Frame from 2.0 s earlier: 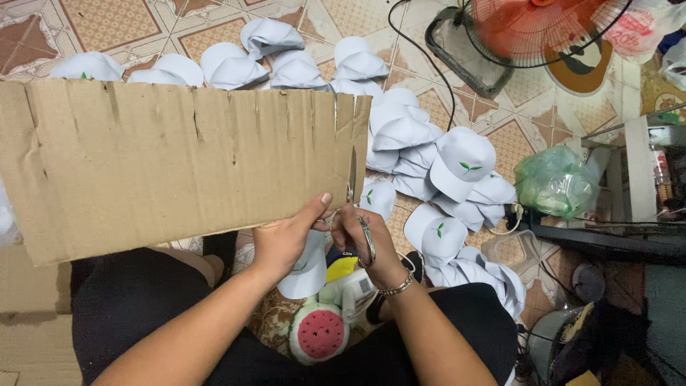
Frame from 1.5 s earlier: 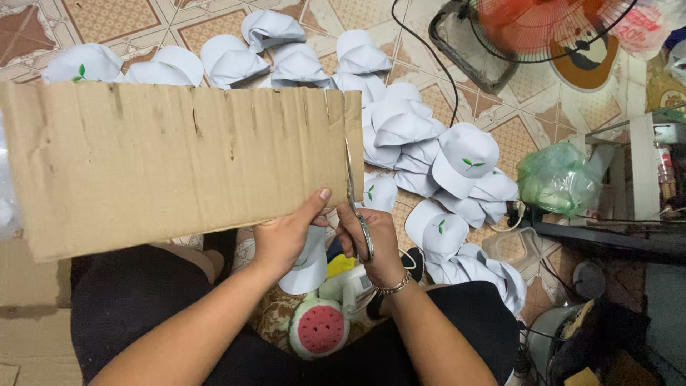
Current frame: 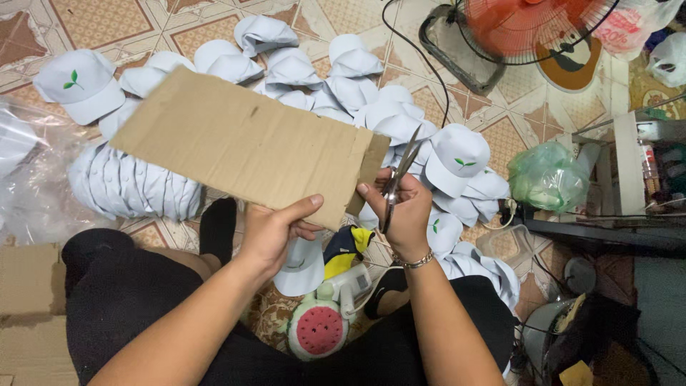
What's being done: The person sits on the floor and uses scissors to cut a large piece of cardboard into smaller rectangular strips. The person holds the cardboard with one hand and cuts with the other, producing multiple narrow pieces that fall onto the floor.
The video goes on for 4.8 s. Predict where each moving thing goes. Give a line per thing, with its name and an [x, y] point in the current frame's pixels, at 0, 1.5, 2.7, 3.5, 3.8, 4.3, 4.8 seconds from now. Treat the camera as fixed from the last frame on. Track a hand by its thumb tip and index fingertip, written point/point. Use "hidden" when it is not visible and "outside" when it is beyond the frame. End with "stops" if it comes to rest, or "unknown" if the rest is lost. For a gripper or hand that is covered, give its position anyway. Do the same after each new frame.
large cardboard sheet: [247, 148] [143, 113] [130, 162] [189, 157] [194, 159] [204, 155] [128, 149]
metal scissors: [394, 180] [362, 173] [328, 191] [339, 204] [341, 204] [339, 206] [328, 218]
narrow cardboard strip: [370, 172] [299, 201] [299, 201] hidden hidden hidden hidden
left hand: [317, 199]/[313, 191] [262, 156]/[281, 156] [260, 154]/[262, 146] [308, 178]/[308, 173] [310, 179]/[311, 173] [305, 177]/[307, 173] [265, 154]/[261, 151]
right hand: [362, 188]/[373, 175] [352, 195]/[373, 199] [325, 220]/[333, 209] [336, 208]/[322, 219] [329, 211]/[330, 231] [323, 213]/[327, 232] [326, 222]/[326, 246]

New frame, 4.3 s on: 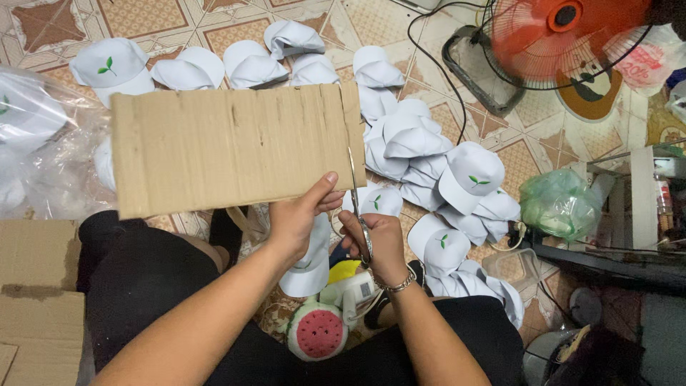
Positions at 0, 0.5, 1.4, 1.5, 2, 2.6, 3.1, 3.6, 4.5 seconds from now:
large cardboard sheet: [236, 148] [169, 135] [238, 134] [234, 142] [233, 144] [193, 133] [271, 138] [269, 113] [276, 123]
metal scissors: [358, 210] [346, 221] [371, 207] [373, 203] [366, 206] [354, 218] [424, 187] [404, 184] [404, 181]
narrow cardboard strip: hidden hidden hidden hidden hidden hidden [391, 176] [365, 178] hidden
left hand: [329, 178]/[330, 175] [294, 153]/[290, 150] [341, 198]/[341, 194] [346, 206]/[348, 200] [341, 200]/[343, 197] [308, 167]/[307, 167] [344, 206]/[343, 201] [303, 176]/[299, 184] [324, 185]/[322, 175]
right hand: [342, 215]/[343, 235] [345, 224]/[341, 248] [379, 205]/[355, 233] [374, 201]/[353, 223] [353, 199]/[341, 219] [343, 224]/[350, 240] [388, 187]/[405, 190] [370, 189]/[389, 191] [366, 196]/[383, 194]

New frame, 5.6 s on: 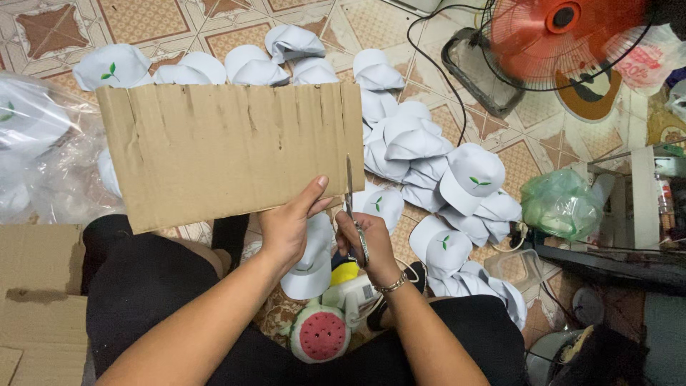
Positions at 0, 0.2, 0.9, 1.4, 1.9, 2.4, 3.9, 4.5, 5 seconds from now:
large cardboard sheet: [234, 152] [233, 152] [176, 137] [217, 144] [216, 149] [247, 142] [218, 134] [221, 134] [205, 137]
metal scissors: [352, 209] [350, 208] [365, 215] [366, 211] [369, 213] [366, 213] [378, 217] [405, 194] [347, 213]
narrow cardboard strip: hidden hidden hidden hidden hidden hidden hidden [378, 183] [318, 220]
left hand: [319, 182]/[312, 169] [318, 182]/[311, 169] [287, 154]/[273, 146] [313, 173]/[301, 162] [317, 179]/[309, 171] [327, 192]/[322, 179] [299, 169]/[288, 157] [294, 165]/[284, 156] [282, 154]/[280, 146]
right hand: [339, 215]/[340, 237] [337, 213]/[340, 239] [364, 216]/[362, 245] [375, 206]/[361, 241] [378, 204]/[368, 244] [371, 206]/[357, 240] [357, 220]/[364, 234] [368, 198]/[386, 202] [338, 217]/[334, 230]

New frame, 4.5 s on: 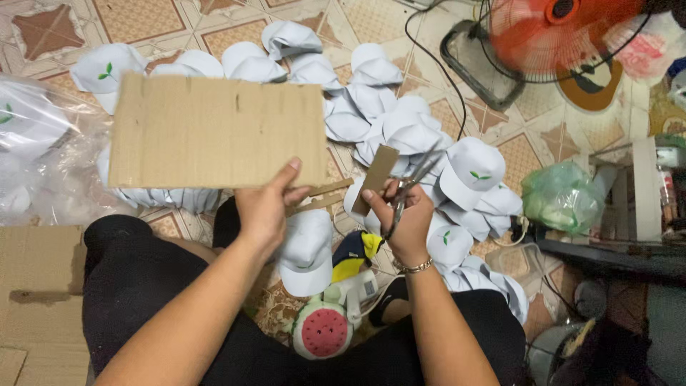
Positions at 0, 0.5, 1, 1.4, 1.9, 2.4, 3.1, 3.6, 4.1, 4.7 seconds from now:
large cardboard sheet: [218, 133] [201, 136] [240, 145] [237, 144] [241, 146] [247, 146] [190, 130] [214, 130] [248, 137] [247, 152]
metal scissors: [404, 190] [346, 210] [343, 209] [342, 208] [340, 209] [346, 210] [325, 223] [355, 216] [353, 210] [351, 210]
narrow cardboard strip: [376, 179] [315, 217] stops
left hand: [292, 163]/[282, 153] [279, 152]/[277, 144] [317, 175]/[318, 175] [317, 175]/[315, 175] [318, 176]/[318, 177] [327, 186]/[326, 190] [282, 153]/[276, 152] [316, 174]/[307, 166] [334, 191]/[330, 187] [333, 200]/[332, 210]
right hand: [367, 195]/[385, 198] [337, 214]/[334, 227] [335, 212]/[328, 225] [331, 213]/[334, 236] [325, 216]/[330, 241] [333, 216]/[334, 242] [320, 228]/[331, 255] [367, 213]/[354, 248] [354, 210]/[341, 236] [337, 209]/[327, 230]

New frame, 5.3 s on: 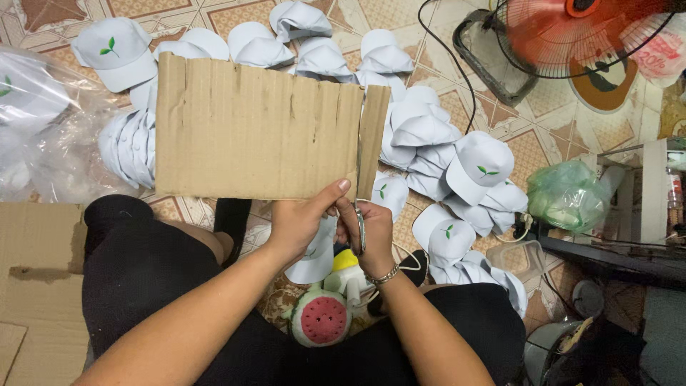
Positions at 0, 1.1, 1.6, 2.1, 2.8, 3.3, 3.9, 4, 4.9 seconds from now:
large cardboard sheet: [257, 131] [291, 129] [298, 134] [301, 115] [134, 59] [307, 114] [246, 109] [234, 106] [267, 126]
metal scissors: [357, 202] [415, 187] [392, 194] [394, 201] [487, 178] [410, 173] [374, 203] [376, 203] [357, 199]
narrow cardboard strip: hidden [389, 171] [371, 196] [361, 196] [447, 163] [388, 179] [322, 198] stops
left hand: [341, 185]/[339, 191] [342, 185]/[336, 179] [329, 177]/[328, 170] [312, 168]/[314, 156] [234, 126]/[217, 103] [342, 180]/[346, 173] [302, 152]/[294, 140] [299, 150]/[287, 133] [329, 174]/[325, 165]
right hand: [339, 199]/[334, 221] [371, 187]/[397, 194] [373, 189]/[375, 186] [364, 193]/[376, 199] [445, 169]/[464, 174] [370, 179]/[387, 186] [359, 225]/[369, 225] [358, 223]/[366, 222] [343, 200]/[340, 216]

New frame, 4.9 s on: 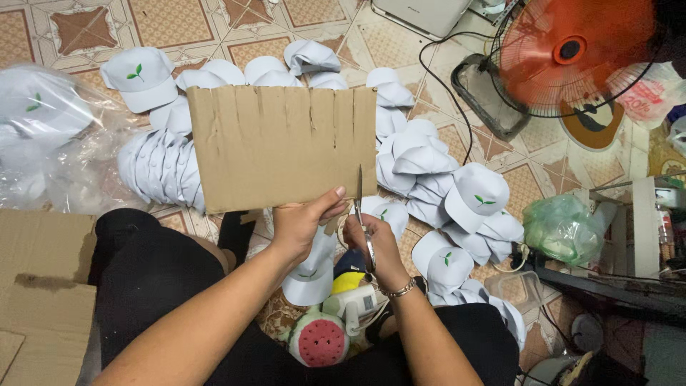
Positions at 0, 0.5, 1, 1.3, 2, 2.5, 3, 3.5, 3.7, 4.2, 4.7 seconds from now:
large cardboard sheet: [284, 147] [283, 147] [287, 151] [243, 137] [266, 133] [288, 153] [288, 148] [255, 138] [258, 137] [314, 162] [310, 149]
metal scissors: [361, 218] [355, 215] [352, 223] [339, 221] [364, 221] [366, 220] [360, 220] [349, 236] [371, 238] [413, 210] [383, 215]
narrow cardboard strip: hidden hidden hidden hidden hidden hidden hidden hidden hidden [390, 199] [362, 213]
left hand: [338, 192]/[334, 184] [333, 183]/[328, 177] [326, 179]/[322, 177] [304, 162]/[288, 153] [328, 177]/[323, 175] [345, 202]/[345, 198] [342, 202]/[342, 206] [316, 175]/[308, 169] [313, 173]/[305, 164] [344, 204]/[340, 196] [313, 175]/[312, 166]
right hand: [348, 218]/[345, 233] [340, 221]/[344, 244] [333, 223]/[339, 241] [334, 225]/[334, 252] [376, 216]/[364, 254] [356, 214]/[341, 236] [344, 218]/[331, 230] [325, 246]/[331, 245] [357, 267]/[367, 260] [376, 207]/[399, 213] [364, 210]/[375, 214]

